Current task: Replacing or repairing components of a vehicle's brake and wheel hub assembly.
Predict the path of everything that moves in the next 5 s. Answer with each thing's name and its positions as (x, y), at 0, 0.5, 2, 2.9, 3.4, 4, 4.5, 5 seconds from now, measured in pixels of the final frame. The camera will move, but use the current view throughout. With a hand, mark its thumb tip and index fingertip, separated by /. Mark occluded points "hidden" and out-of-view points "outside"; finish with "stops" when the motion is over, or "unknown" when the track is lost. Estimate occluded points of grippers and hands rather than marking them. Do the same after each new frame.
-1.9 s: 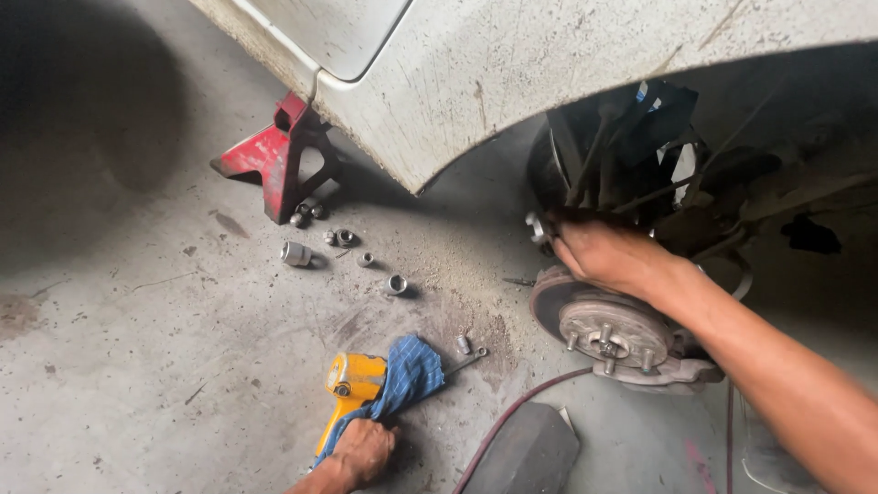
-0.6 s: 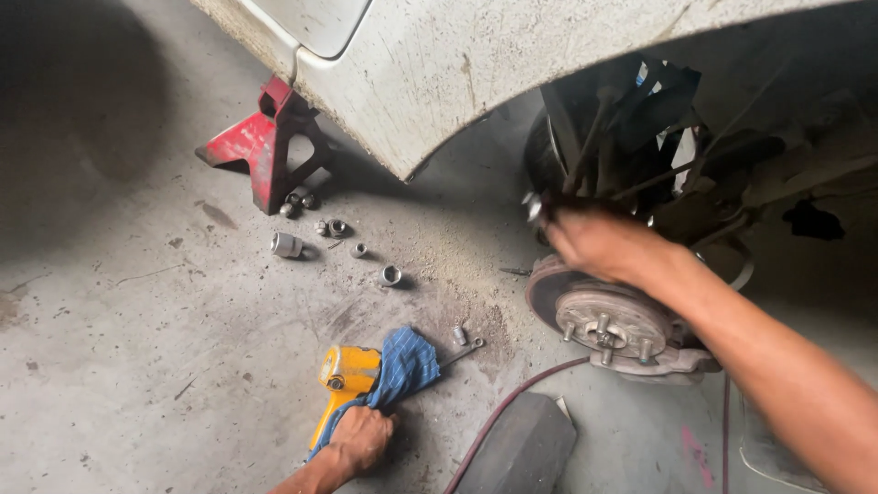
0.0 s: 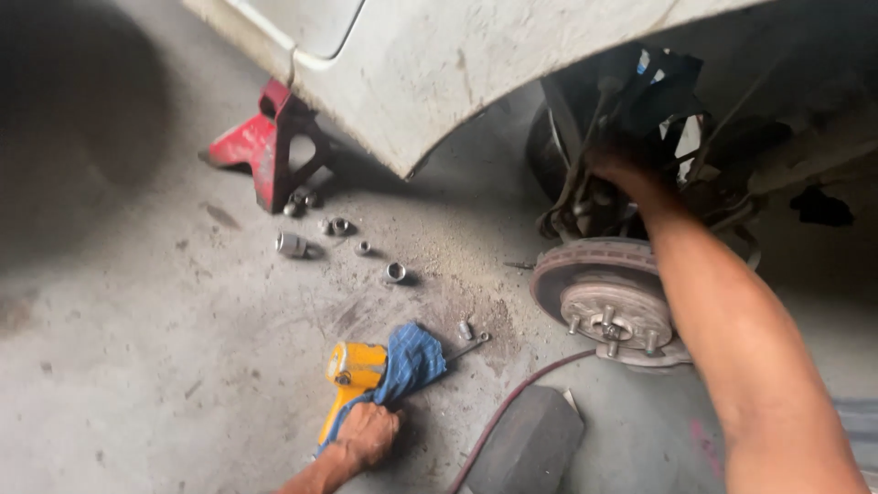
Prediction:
large combination wrench: (532, 254) (529, 253) (531, 272) (559, 169) (532, 225) (529, 252) (527, 276) (550, 158)
left hand: (388, 433)/(390, 432) (392, 432)/(397, 426) (392, 433)/(400, 421) stops
right hand: (596, 147)/(605, 146) (544, 264)/(543, 251) (551, 278)/(540, 266) (572, 185)/(586, 183) (548, 241)/(559, 243) (592, 187)/(609, 176) (561, 275)/(545, 265) (552, 173)/(560, 158)

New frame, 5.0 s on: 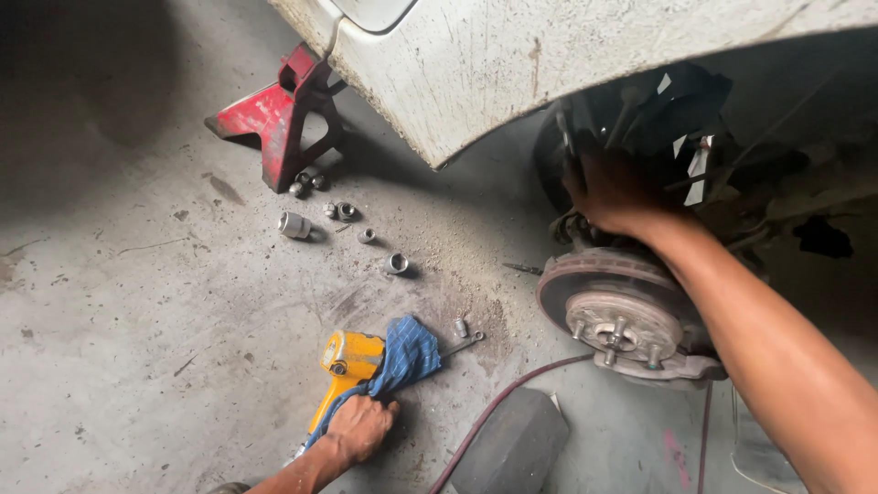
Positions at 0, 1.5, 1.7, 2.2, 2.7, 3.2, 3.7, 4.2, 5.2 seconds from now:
large combination wrench: (569, 154) (547, 274) (567, 250) (563, 181) (567, 189) (579, 200) (595, 271) (582, 263) (565, 188)
left hand: (378, 419)/(388, 403) (397, 401)/(426, 361) (385, 392)/(407, 372) (390, 381)/(416, 366) (394, 380)/(421, 365) (396, 381)/(421, 365) (401, 383)/(425, 366) (400, 380)/(422, 364) (390, 379)/(413, 366)
right hand: (570, 169)/(578, 155) (489, 271)/(501, 258) (497, 220)/(498, 234) (531, 74)/(523, 90) (519, 101)/(520, 125) (516, 171)/(509, 192) (554, 286)/(547, 287) (549, 263)/(530, 254) (538, 76)/(529, 96)

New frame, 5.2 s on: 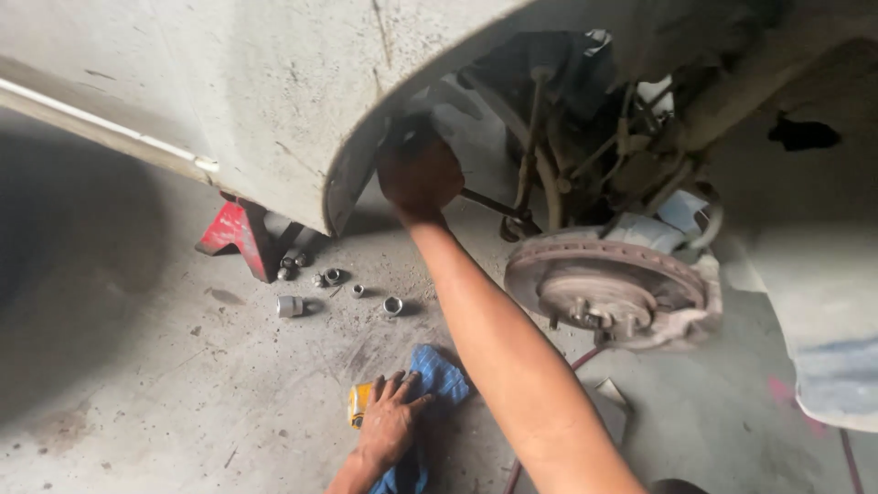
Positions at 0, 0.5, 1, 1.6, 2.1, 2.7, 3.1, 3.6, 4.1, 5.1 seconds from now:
large combination wrench: (473, 196) (470, 213) (501, 296) (498, 264) (498, 243) (472, 222) (469, 216) (469, 211) (475, 216) (489, 267)
blue checked cloth: (436, 379) (436, 379) (436, 379) (436, 379) (436, 379) (436, 379) (436, 379) (436, 379) (431, 427) hidden
left hand: (408, 417)/(428, 398) (414, 417)/(435, 396) (416, 415)/(434, 397) (416, 423)/(435, 394) (415, 407)/(437, 388) (404, 431)/(427, 389) (395, 419)/(407, 396) (397, 424)/(407, 395) (410, 467)/(421, 445) (471, 398)/(470, 369)
right hand: (397, 115)/(406, 130) (400, 210)/(398, 192) (479, 304)/(457, 291) (439, 271)/(421, 259) (434, 230)/(431, 232) (383, 192)/(393, 199) (392, 170)/(400, 191) (378, 181)/(397, 188) (401, 222)/(410, 234) (436, 295)/(436, 291)

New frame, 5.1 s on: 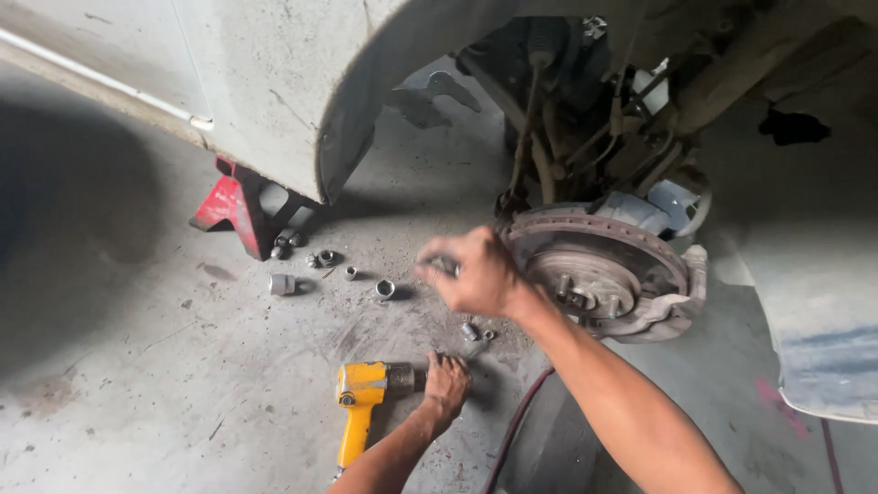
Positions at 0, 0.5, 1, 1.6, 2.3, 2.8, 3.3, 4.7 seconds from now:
large combination wrench: (475, 244) (478, 218) (484, 223) (520, 221) (470, 209) (466, 208) (464, 221) (487, 196)
slim offset ring wrench: (475, 351) (472, 399) (380, 320) (409, 284) (383, 281) (379, 257) (389, 319) (362, 263)
left hand: (457, 387)/(457, 359) (461, 407)/(450, 413) (376, 373)/(366, 348) (406, 336)/(397, 300) (349, 357)/(337, 336) (324, 317)/(323, 310) (364, 374)/(340, 387) (307, 327)/(313, 308)
right hand: (421, 269)/(421, 267) (406, 210)/(421, 235) (473, 179)/(445, 168) (464, 199)/(449, 188) (352, 256)/(340, 263) (295, 252)/(312, 261) (351, 291)/(364, 300) (461, 200)/(448, 190)

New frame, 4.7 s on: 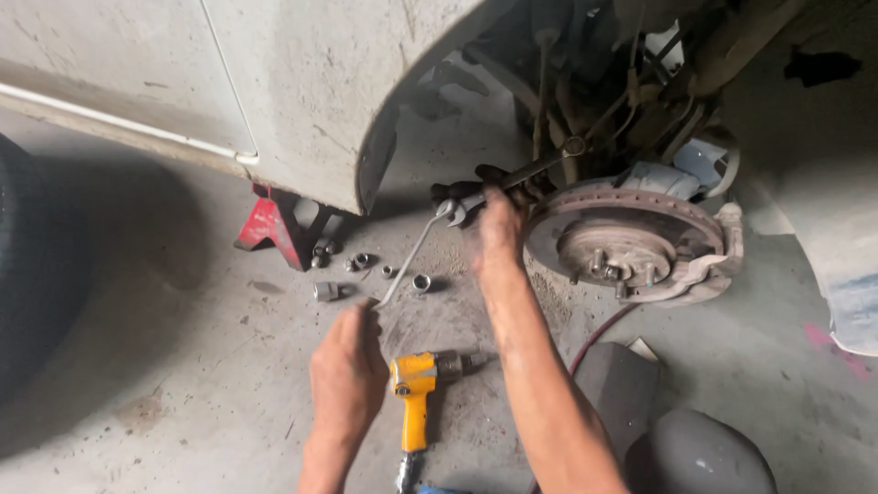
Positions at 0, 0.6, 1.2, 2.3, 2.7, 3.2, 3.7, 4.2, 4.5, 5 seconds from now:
large combination wrench: (516, 177) (508, 222) (490, 209) (492, 217) (492, 219) (501, 216) (504, 219) (510, 215) (507, 209) (492, 190)
slim offset ring wrench: (409, 259) (497, 315) (443, 317) (431, 298) (427, 292) (445, 306) (473, 285) (466, 298) (451, 300) (392, 243)
left hand: (370, 325)/(372, 308) (513, 412)/(495, 386) (431, 334)/(416, 363) (380, 241)/(361, 218) (447, 295)/(427, 295) (458, 301)/(443, 299) (479, 308)/(460, 301) (467, 338)/(449, 333) (424, 329)/(419, 316) (360, 249)/(359, 256)
right hand: (491, 185)/(476, 177) (503, 216)/(487, 216) (455, 193)/(468, 223) (328, 228)/(331, 243) (458, 211)/(450, 222) (468, 221)/(466, 226) (477, 216)/(484, 230) (485, 205)/(485, 226) (483, 220)/(470, 231) (469, 199)/(446, 189)

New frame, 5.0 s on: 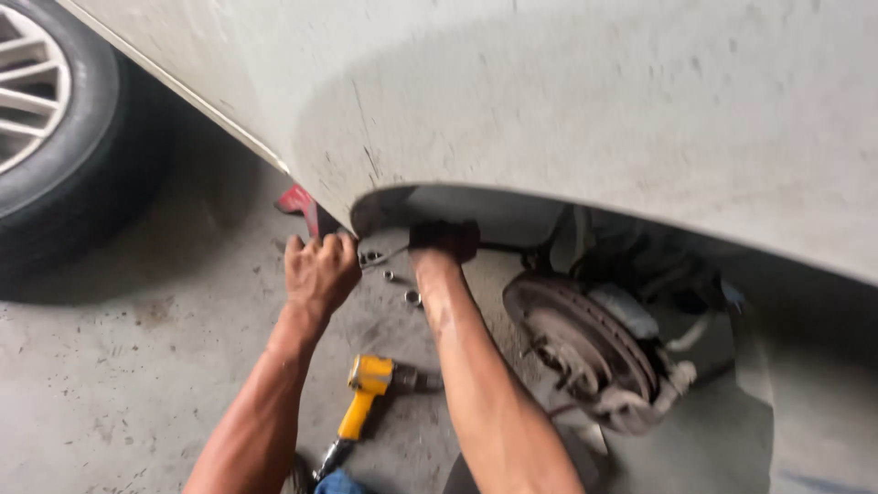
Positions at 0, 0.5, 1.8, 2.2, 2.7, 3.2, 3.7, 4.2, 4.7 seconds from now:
large combination wrench: (483, 246) (476, 246) (493, 281) (494, 274) (479, 257) (456, 296) (416, 449) (427, 427) (561, 479)
slim offset ring wrench: (375, 259) (375, 273) (429, 334) (408, 314) (392, 287) (351, 315) (376, 379) (398, 435) (398, 435)
left hand: (346, 255)/(343, 260) (368, 286)/(350, 285) (405, 382)/(410, 344) (386, 338)/(401, 308) (394, 305)/(385, 277) (360, 306)/(358, 307) (368, 279)/(368, 280) (354, 301)/(354, 282) (497, 383)/(498, 376)
right hand: (467, 243)/(448, 227) (474, 221)/(442, 227) (486, 266)/(471, 282) (481, 256)/(464, 265) (478, 229)/(452, 246) (439, 301)/(427, 324) (411, 456)/(412, 442) (414, 416)/(408, 407) outside/(547, 474)

